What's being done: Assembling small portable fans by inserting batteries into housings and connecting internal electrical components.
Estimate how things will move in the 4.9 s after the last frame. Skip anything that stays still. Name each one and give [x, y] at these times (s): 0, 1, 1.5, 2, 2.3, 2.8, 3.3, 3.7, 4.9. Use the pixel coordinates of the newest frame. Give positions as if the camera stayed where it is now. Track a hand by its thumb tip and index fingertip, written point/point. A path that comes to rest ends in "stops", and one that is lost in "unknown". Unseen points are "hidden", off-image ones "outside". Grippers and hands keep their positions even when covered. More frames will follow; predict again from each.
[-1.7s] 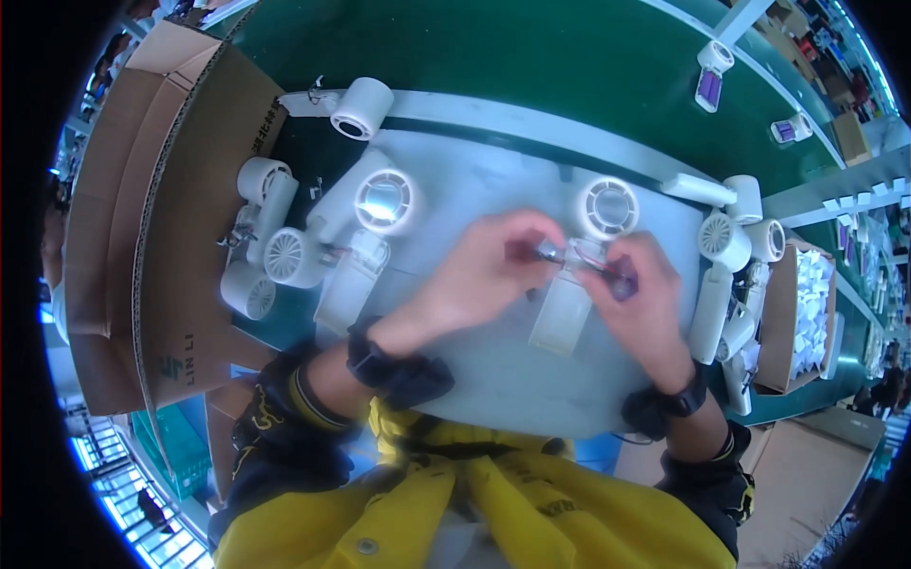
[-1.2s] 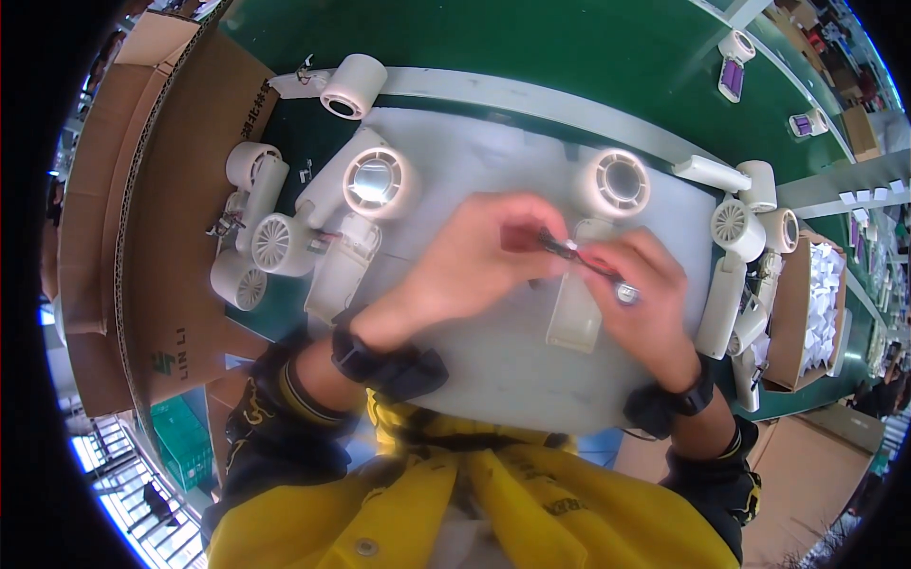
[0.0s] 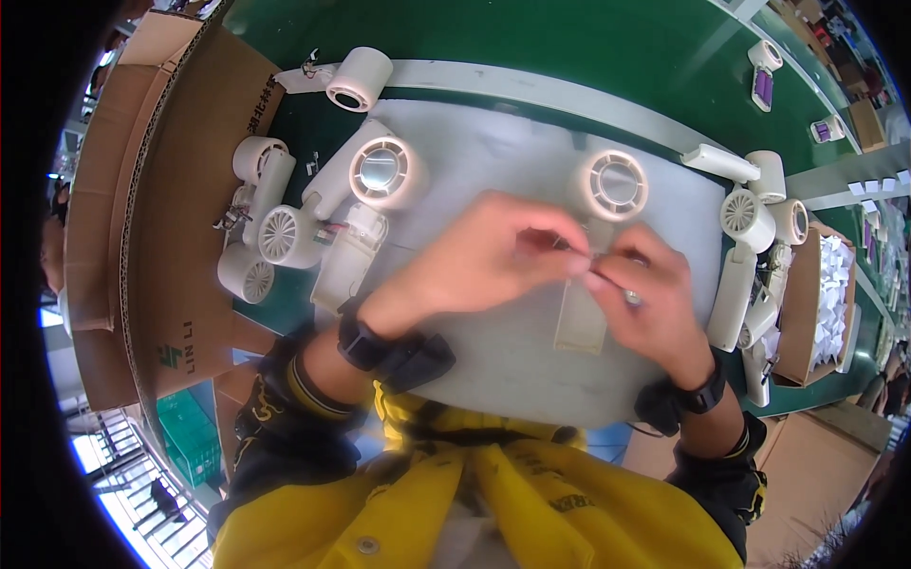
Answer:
purple battery pack: [631, 296] [638, 285] [642, 281] [642, 281] [641, 284] [635, 280] [638, 275] [637, 272] [653, 276]
left hand: [575, 272]/[581, 257] [562, 269]/[586, 240] [559, 268]/[580, 238] [558, 267]/[574, 244] [559, 260]/[585, 231] [564, 261]/[596, 226] [567, 256]/[593, 231] [569, 255]/[596, 233] [574, 264]/[602, 233]
right hand: [586, 279]/[594, 268] [592, 276]/[592, 263] [596, 273]/[597, 265] [596, 271]/[599, 266] [598, 270]/[601, 263] [592, 258]/[603, 227] [594, 259]/[605, 224] [595, 258]/[605, 224] [616, 266]/[624, 249]

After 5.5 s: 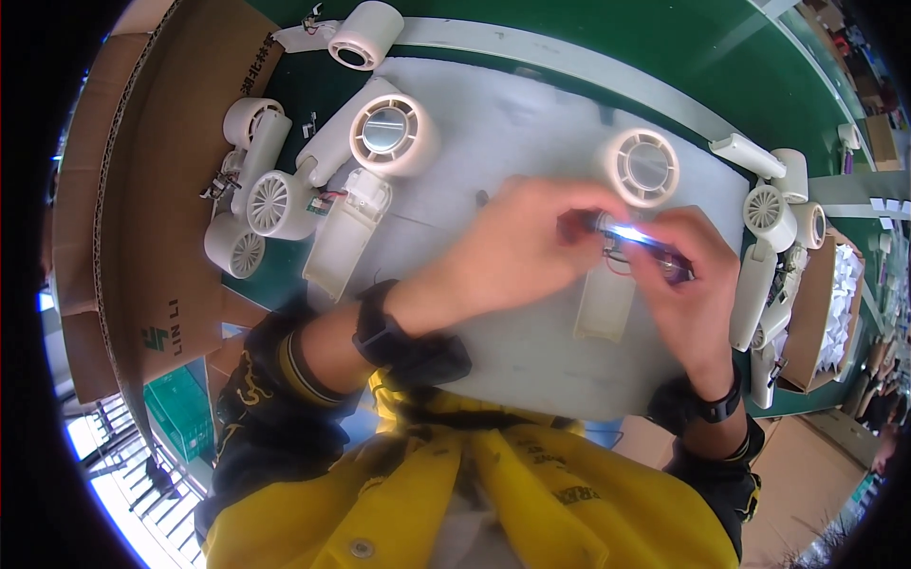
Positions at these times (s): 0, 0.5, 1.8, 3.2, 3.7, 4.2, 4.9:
purple battery pack: [673, 267] [670, 281] [639, 248] [630, 249] [651, 262] [668, 275] [601, 292]
left hand: [592, 243]/[624, 217] [587, 237]/[630, 227] [580, 232]/[615, 207] [559, 221]/[591, 199] [570, 230]/[604, 200] [584, 221]/[603, 189] [572, 218]/[596, 191]
right hand: [634, 247]/[642, 232] [634, 290]/[640, 241] [658, 281]/[666, 268] [547, 384]/[544, 353] [619, 297]/[619, 235] [668, 323]/[646, 185] [586, 327]/[601, 230]

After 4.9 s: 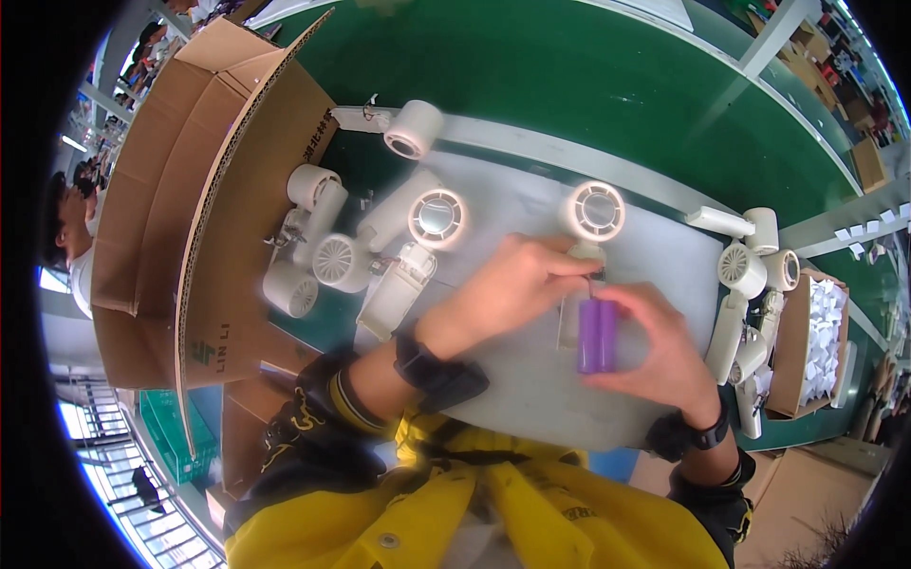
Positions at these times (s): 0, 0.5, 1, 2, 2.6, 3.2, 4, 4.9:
white handheld fan with open handle: [588, 255] [588, 255] [604, 261] [637, 270] [651, 70] stops
purple battery pack: [596, 336] [586, 324] [604, 323] [631, 334] [641, 85] stops
white handheld fan with open handle: [416, 259] [416, 259] [416, 259] [416, 259] [416, 259] [658, 197] [676, 241] [696, 209]
purple battery pack: hidden hidden hidden hidden hidden hidden [336, 93] outside
left hand: [577, 286]/[596, 263] [579, 285]/[607, 265] [612, 288]/[633, 271] [641, 310]/[672, 272] [648, 275]/[652, 261] [711, 345]/[716, 335] [700, 246]/[703, 243] [702, 215]/[703, 205]
right hand: [589, 376]/[600, 294] [584, 364]/[591, 309] [620, 355]/[631, 316] [657, 291]/[666, 279] [643, 193]/[644, 146] [704, 176]/[686, 130] [341, 96]/[329, 85] unknown

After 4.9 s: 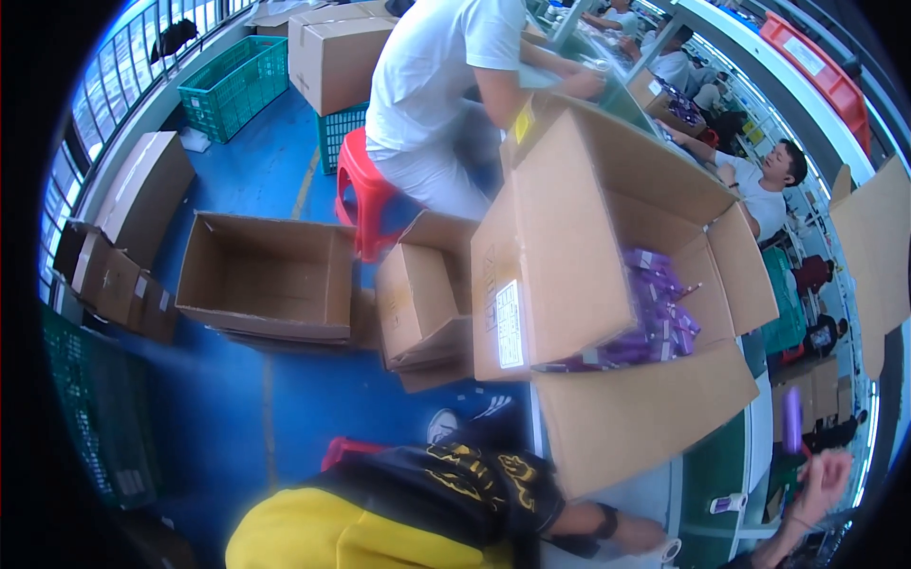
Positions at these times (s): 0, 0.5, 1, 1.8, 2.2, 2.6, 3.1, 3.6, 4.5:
white handheld fan with open handle: [665, 552] [637, 541] [622, 538] stops
purple battery pack: [793, 421] [624, 568] [614, 557] [626, 557] [623, 558] [617, 556] [628, 559] [626, 561] [622, 565]
left hand: [642, 552]/[648, 549] [616, 537]/[623, 533] [592, 531]/[598, 531] [591, 520]/[600, 533] [582, 525]/[596, 526] [580, 531]/[594, 534] [583, 533]/[593, 535] [588, 532]/[596, 533] [586, 527]/[604, 522]
right hand: [817, 464]/[826, 461] [657, 544]/[661, 546] [612, 547]/[616, 549] [587, 538]/[604, 535] [582, 536]/[597, 535] [574, 537]/[586, 536] [587, 539]/[594, 540] [580, 540]/[591, 534] [582, 541]/[586, 541]

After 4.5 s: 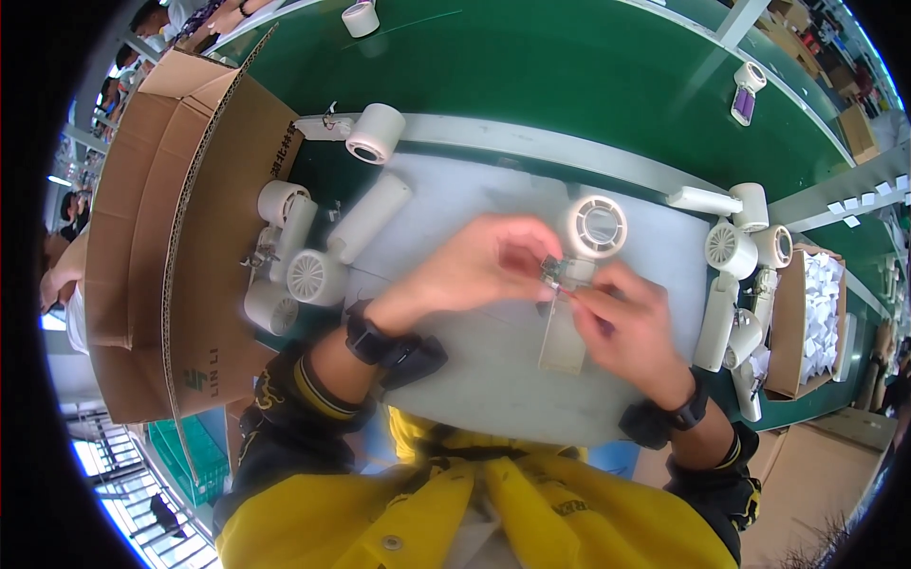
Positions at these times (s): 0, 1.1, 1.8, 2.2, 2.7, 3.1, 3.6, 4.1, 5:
purple battery pack: [604, 326] [588, 338] [588, 338] [588, 338] [588, 338] [588, 338] [588, 338] [585, 318] [587, 325]
left hand: [546, 299]/[559, 266] [556, 290]/[584, 263] [554, 299]/[578, 280] [553, 295]/[577, 279] [560, 295]/[588, 270] [563, 293]/[592, 271] [559, 292]/[600, 280] [549, 280]/[587, 262] [570, 276]/[601, 257]
right hand: [577, 306]/[579, 304] [581, 295]/[590, 257] [576, 301]/[579, 265] [582, 297]/[587, 265] [591, 299]/[596, 281] [593, 297]/[598, 280] [585, 318]/[604, 291] [623, 334]/[628, 320] [637, 325]/[638, 315]

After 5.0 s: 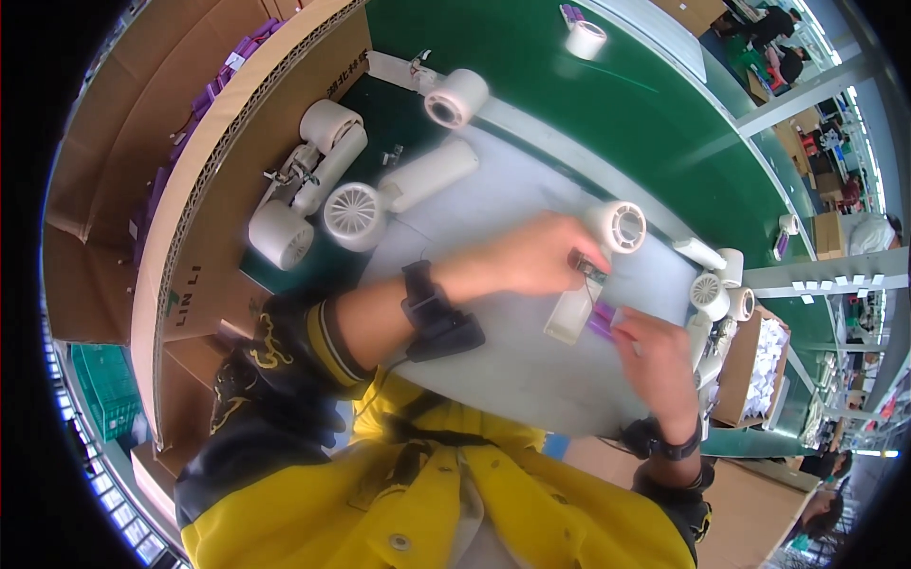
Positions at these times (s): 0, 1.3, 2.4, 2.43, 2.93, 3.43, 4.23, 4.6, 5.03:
white handheld fan with open handle: [599, 265] [599, 265] [599, 265] [599, 265] [599, 249] [613, 278] hidden hidden [674, 111]
purple battery pack: [605, 320] [630, 321] [583, 304] [583, 303] [578, 297] [590, 335] hidden hidden [683, 139]
left hand: [573, 280]/[602, 270] [569, 284]/[597, 265] [562, 272]/[602, 265] [564, 272]/[604, 265] [574, 307]/[604, 273] [592, 318]/[624, 287] [620, 241]/[621, 239] [597, 245]/[598, 243] [629, 267]/[631, 264]
right hand: [620, 335]/[622, 327] [616, 389]/[603, 289] [564, 349]/[584, 312] [564, 349]/[584, 312] [565, 326]/[593, 290] [600, 322]/[611, 304] [527, 24]/[525, 11] [597, 24]/[599, 22] [619, 309]/[619, 303]

